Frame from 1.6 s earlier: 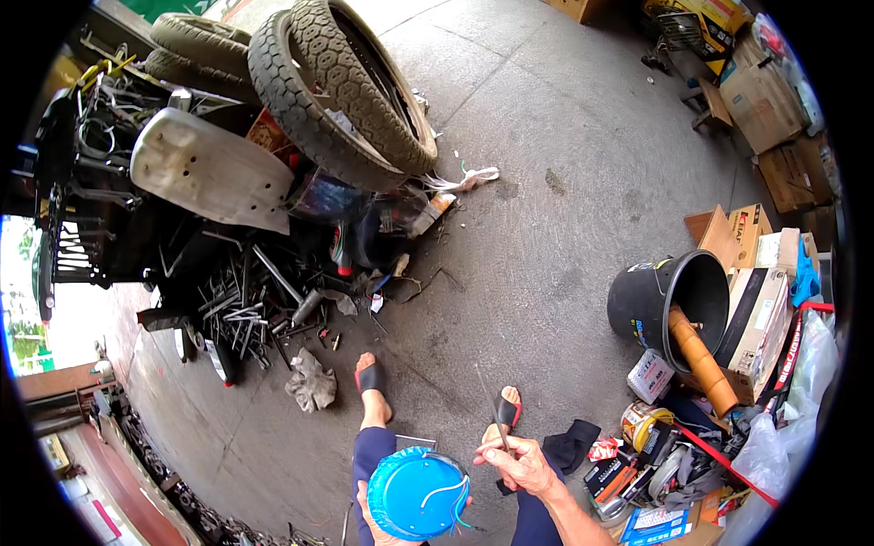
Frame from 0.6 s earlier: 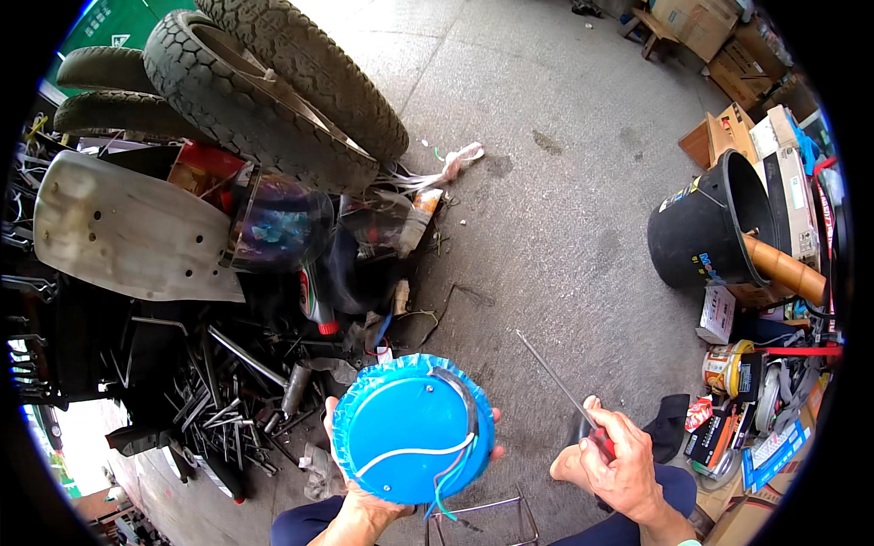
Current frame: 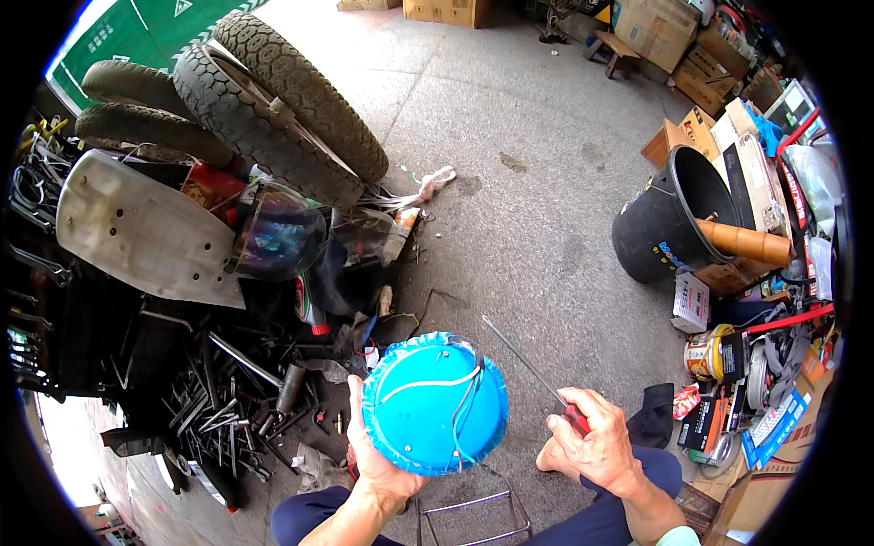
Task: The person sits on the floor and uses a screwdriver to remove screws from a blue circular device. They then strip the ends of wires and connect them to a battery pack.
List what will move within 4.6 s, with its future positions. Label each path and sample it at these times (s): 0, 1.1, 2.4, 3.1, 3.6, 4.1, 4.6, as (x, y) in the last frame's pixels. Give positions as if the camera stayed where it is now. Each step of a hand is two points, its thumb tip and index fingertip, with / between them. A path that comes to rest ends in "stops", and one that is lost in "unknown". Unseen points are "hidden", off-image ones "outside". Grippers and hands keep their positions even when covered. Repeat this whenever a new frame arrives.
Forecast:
blue round device with wires: (434, 405) (415, 478) (373, 469) (369, 471) (370, 471) (354, 476) (344, 472)
red-handled screwdriver: (556, 396) (509, 436) (541, 501) (533, 508) (531, 505) (519, 495) (484, 497)
small silver screw: (444, 355) hidden hidden (377, 437) (382, 439) (372, 447) (369, 458)
small silver screw: hidden (441, 512) (396, 507) (393, 511) (394, 512) hidden hidden
left hand: (347, 378)/(423, 364) (397, 509)/(402, 435) (337, 487)/(358, 438) (341, 496)/(354, 448) (344, 497)/(356, 450) (355, 505)/(325, 446) (358, 500)/(322, 447)
right hand: (556, 419)/(565, 396) (471, 500)/(499, 463) (562, 519)/(579, 492) (566, 519)/(572, 510) (556, 515)/(565, 505) (540, 513)/(545, 493) (508, 510)/(503, 504)

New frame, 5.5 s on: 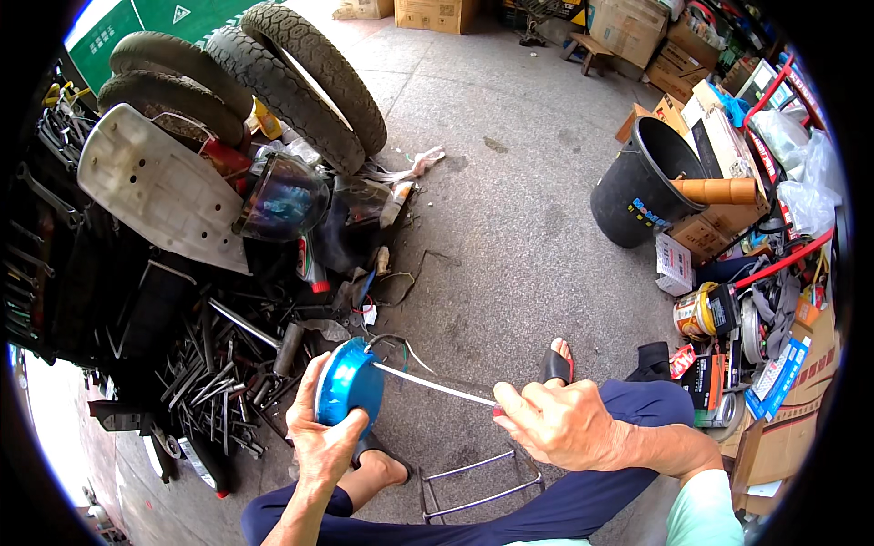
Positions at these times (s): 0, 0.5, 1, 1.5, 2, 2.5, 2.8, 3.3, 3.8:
blue round device with wires: (350, 388) (390, 398) (422, 426) (432, 435) (426, 431) (425, 429) stops
red-handled screwdriver: (485, 403) (528, 376) (540, 385) (544, 377) (527, 365) (523, 363) (522, 365) (523, 355) (522, 358)
small silver screw: (373, 364) (406, 366) (458, 398) (474, 402) (448, 401) (444, 400) (443, 401) (436, 398) (436, 398)
small silver screw: hidden (422, 436) (448, 462) (451, 471) (447, 465) (448, 461) stops
left hand: (359, 411)/(333, 357) (389, 410)/(366, 362) (414, 433)/(406, 398) (423, 438)/(419, 407) (415, 434)/(410, 399) stops
right hand: (509, 421)/(505, 389) (549, 388)/(586, 333) (538, 396)/(569, 358) (545, 371)/(561, 340) (536, 355)/(556, 325) (537, 356)/(548, 324) (542, 352)/(550, 324) (531, 335)/(549, 305) (533, 342)/(556, 314)

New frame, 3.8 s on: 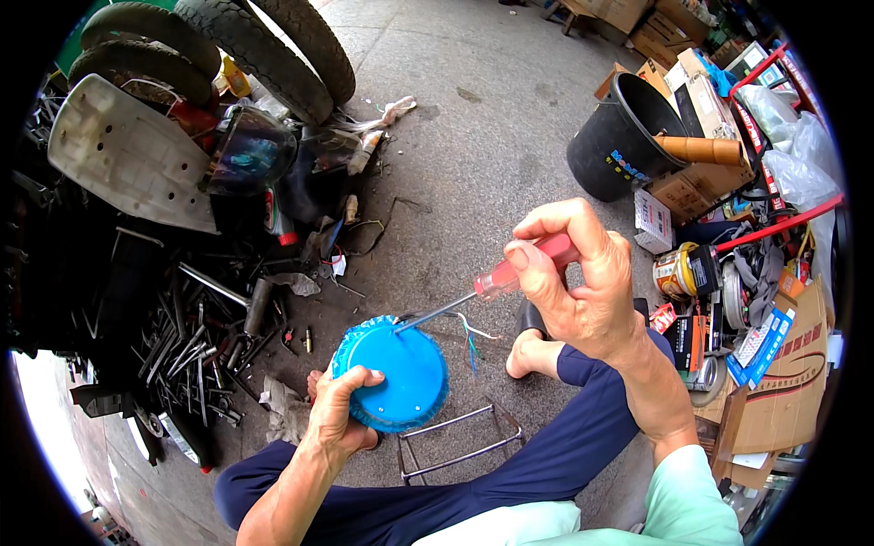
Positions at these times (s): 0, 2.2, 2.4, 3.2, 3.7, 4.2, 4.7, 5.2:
red-handled screwdriver: (492, 284) (482, 292) (482, 286) (480, 287) (489, 278) (555, 281) hidden hidden
right hand: (504, 266)/(529, 234) (497, 284)/(516, 245) (500, 286)/(519, 236) (504, 281)/(519, 236) (528, 257)/(535, 218) (624, 233)/(612, 227) (420, 343)/(430, 326) (417, 333)/(420, 322)

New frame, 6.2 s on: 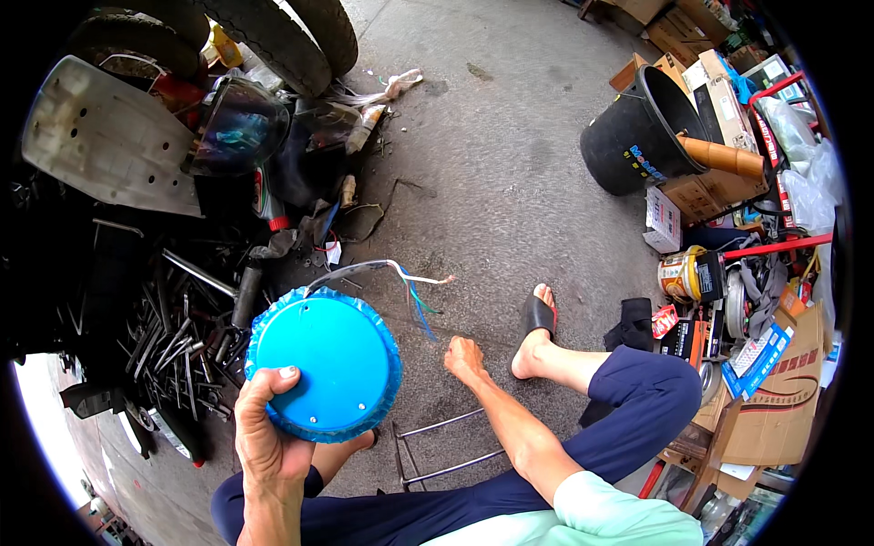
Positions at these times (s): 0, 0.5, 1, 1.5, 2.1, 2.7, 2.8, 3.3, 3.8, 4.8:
blue round device with wires: (324, 364) (346, 364) (368, 377) (373, 377) (372, 376) (330, 372) (327, 374) (313, 368) (284, 375) (288, 364)
red-handled screwdriver: hidden (497, 330) (662, 351) (606, 427) (588, 435) (522, 430) (516, 417) (505, 402) (472, 408) (476, 389)
small silver screw: (362, 405) (384, 405) (416, 413) (420, 413) (419, 414) (368, 467) (370, 457) (367, 433) (330, 419) (337, 424)
left hand: (286, 373)/(286, 355) (309, 384)/(317, 345) (336, 404)/(344, 354) (341, 406)/(346, 352) (342, 405)/(347, 353) (329, 404)/(307, 352) (331, 404)/(304, 350) (323, 400)/(291, 349) (295, 407)/(260, 349) (295, 387)/(269, 343)
right hand: (451, 352)/(452, 350) (467, 290)/(468, 292) unknown

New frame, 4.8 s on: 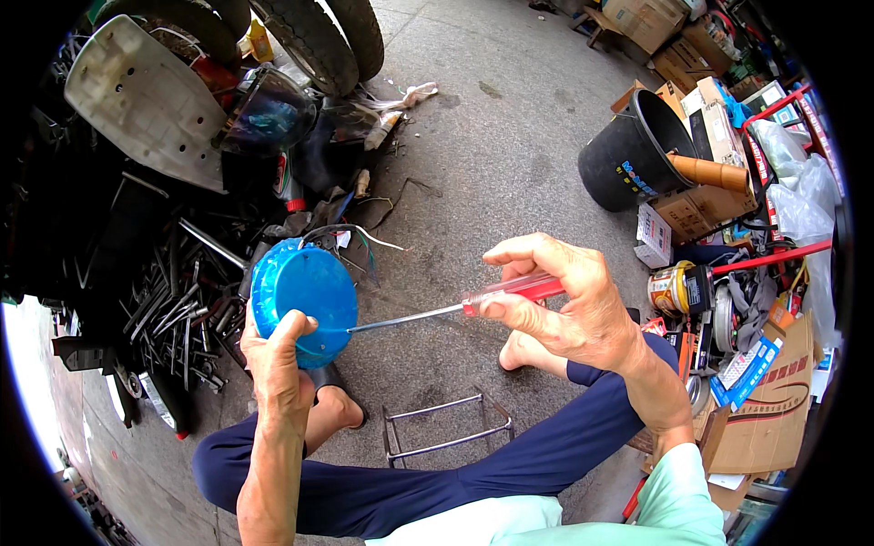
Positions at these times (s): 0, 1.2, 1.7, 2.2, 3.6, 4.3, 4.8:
blue round device with wires: (303, 303) (324, 316) (328, 318) (329, 320) stops
red-handled screwdriver: (472, 306) (481, 305) (482, 304) (485, 304) (493, 299) (495, 298) (492, 305)
small silver screw: (350, 330) (367, 343) (369, 344) (372, 343) stops
left hand: (307, 321)/(287, 286) (317, 329)/(306, 304) (320, 332)/(312, 307) (320, 331)/(311, 317) (321, 333)/(313, 311) stops
right hand: (493, 307)/(504, 276) (514, 312)/(525, 259) (513, 312)/(527, 259) (517, 305)/(525, 247) (527, 295)/(534, 253) (526, 285)/(540, 231) (531, 302)/(533, 254)

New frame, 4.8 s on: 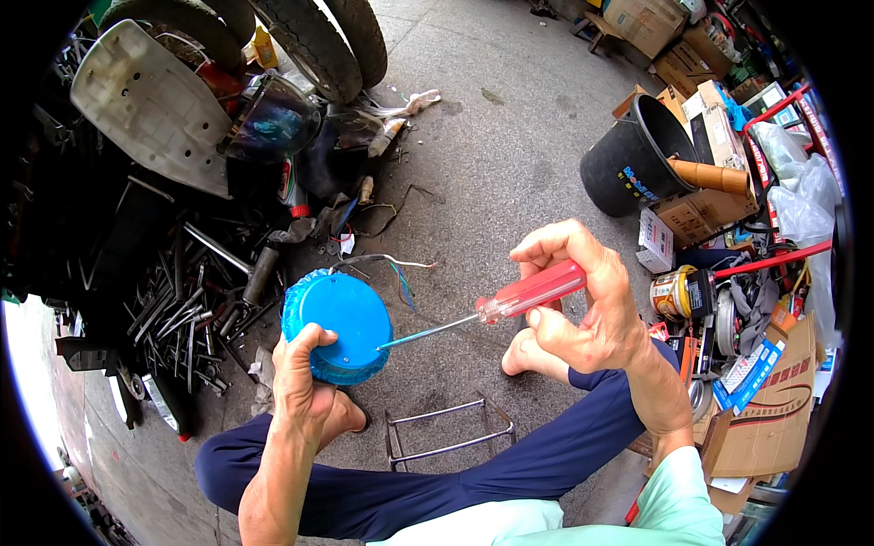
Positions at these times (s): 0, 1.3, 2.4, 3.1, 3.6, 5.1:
blue round device with wires: (337, 326) (350, 324) (363, 327) (291, 305) (285, 307) (267, 323)
red-handled screwdriver: (490, 308) (539, 335) (433, 358) hidden hidden hidden
small silver screw: (378, 348) (391, 346) (406, 353) hidden hidden hidden
left hand: (329, 337)/(319, 313) (335, 329)/(336, 312) (351, 330)/(346, 320) (255, 304)/(262, 290) (243, 308)/(249, 301) (218, 320)/(227, 321)
right hand: (528, 305)/(530, 258) (512, 276)/(514, 282) (411, 359)/(422, 349) (468, 298)/(471, 298) (452, 366)/(455, 365) (415, 365)/(417, 362)

